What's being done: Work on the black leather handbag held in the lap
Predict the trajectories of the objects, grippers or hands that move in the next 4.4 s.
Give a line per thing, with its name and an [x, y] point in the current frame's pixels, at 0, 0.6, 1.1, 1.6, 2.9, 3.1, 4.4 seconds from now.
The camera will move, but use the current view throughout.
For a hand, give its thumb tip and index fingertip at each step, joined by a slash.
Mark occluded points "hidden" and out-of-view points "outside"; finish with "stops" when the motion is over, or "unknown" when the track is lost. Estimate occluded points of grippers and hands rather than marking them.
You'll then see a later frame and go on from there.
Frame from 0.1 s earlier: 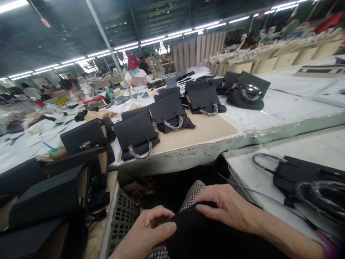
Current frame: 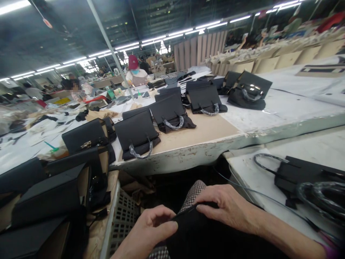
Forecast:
black leather handbag with lining turned out: [201, 237] [214, 246] [213, 234] [215, 235] [212, 232] [211, 232] [226, 232]
left hand: [180, 224]/[179, 227] [183, 225]/[185, 227] [185, 209]/[187, 211] [183, 208]/[186, 212] [183, 207]/[186, 214] [187, 209]/[185, 210] [196, 215]/[185, 217]
right hand: [198, 206]/[194, 209] [193, 219]/[192, 221] [199, 210]/[194, 206] [200, 211]/[198, 208] [197, 209]/[198, 211] [196, 207]/[195, 210] [213, 203]/[207, 208]

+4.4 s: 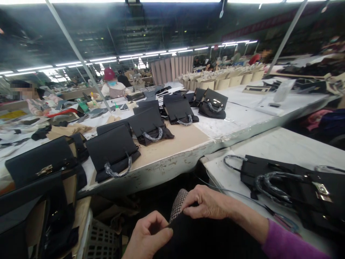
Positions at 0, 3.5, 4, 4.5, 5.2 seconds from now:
black leather handbag with lining turned out: [202, 240] [203, 252] outside [183, 243] [175, 250]
left hand: [175, 229]/[164, 235] [160, 250]/[168, 247] unknown

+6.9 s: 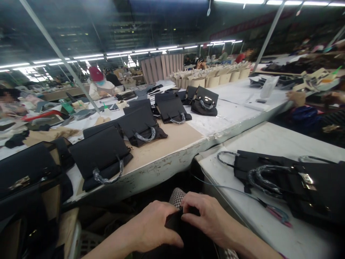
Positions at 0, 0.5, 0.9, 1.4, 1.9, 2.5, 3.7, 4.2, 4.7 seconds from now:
black leather handbag with lining turned out: [191, 241] [185, 245] [187, 246] [184, 247] [183, 244] [183, 237] outside outside outside
left hand: [182, 243]/[177, 230] [165, 239]/[156, 246] [170, 251]/[161, 249] [167, 229]/[161, 235] [170, 223]/[155, 239] [176, 215]/[167, 223] [194, 241]/[212, 220] [236, 247]/[234, 242] [240, 239]/[235, 241]
right hand: [186, 218]/[187, 218] [188, 219]/[191, 227] [189, 217]/[192, 222] [185, 212]/[186, 217] [185, 211]/[186, 216] [185, 208]/[188, 214] outside/[221, 227] [270, 234]/[237, 234] outside

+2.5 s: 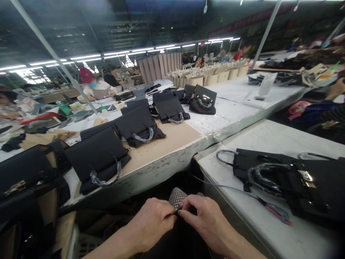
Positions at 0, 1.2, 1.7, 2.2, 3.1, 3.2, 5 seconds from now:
black leather handbag with lining turned out: [181, 240] outside outside outside outside outside outside
left hand: [173, 217]/[164, 226] [191, 244]/[210, 221] [235, 248]/[232, 244] [238, 241]/[233, 243] [238, 251]/[235, 252] [235, 252]/[231, 252] [233, 231]/[228, 233]
right hand: [182, 210]/[185, 216] outside/[219, 229] [268, 235]/[235, 235] outside outside outside outside

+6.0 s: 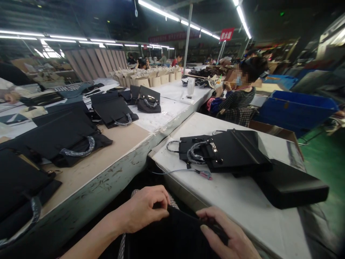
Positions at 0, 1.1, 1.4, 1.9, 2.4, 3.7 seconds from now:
black leather handbag with lining turned out: [170, 237] [173, 251] [173, 253] [177, 258] outside [167, 247]
right hand: [205, 227]/[199, 220] outside/[193, 237] outside/[195, 240] [202, 238]/[193, 225] [203, 228]/[194, 217] [179, 198]/[178, 198]

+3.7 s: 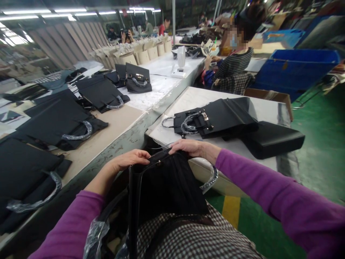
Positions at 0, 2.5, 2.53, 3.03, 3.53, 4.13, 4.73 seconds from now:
black leather handbag with lining turned out: [164, 187] [172, 188] [172, 188] [166, 192] [147, 185] [151, 183] [145, 193]
left hand: [151, 164]/[152, 163] [161, 172]/[157, 174] [161, 172]/[157, 175] [159, 178]/[156, 176] [146, 172]/[143, 174] [150, 169]/[145, 172] [149, 176]/[142, 178]
right hand: [171, 155]/[170, 155] [190, 176]/[192, 181] [190, 176]/[192, 181] [169, 180]/[181, 174] [160, 171]/[169, 182] [162, 171]/[164, 185] [158, 176]/[152, 184]

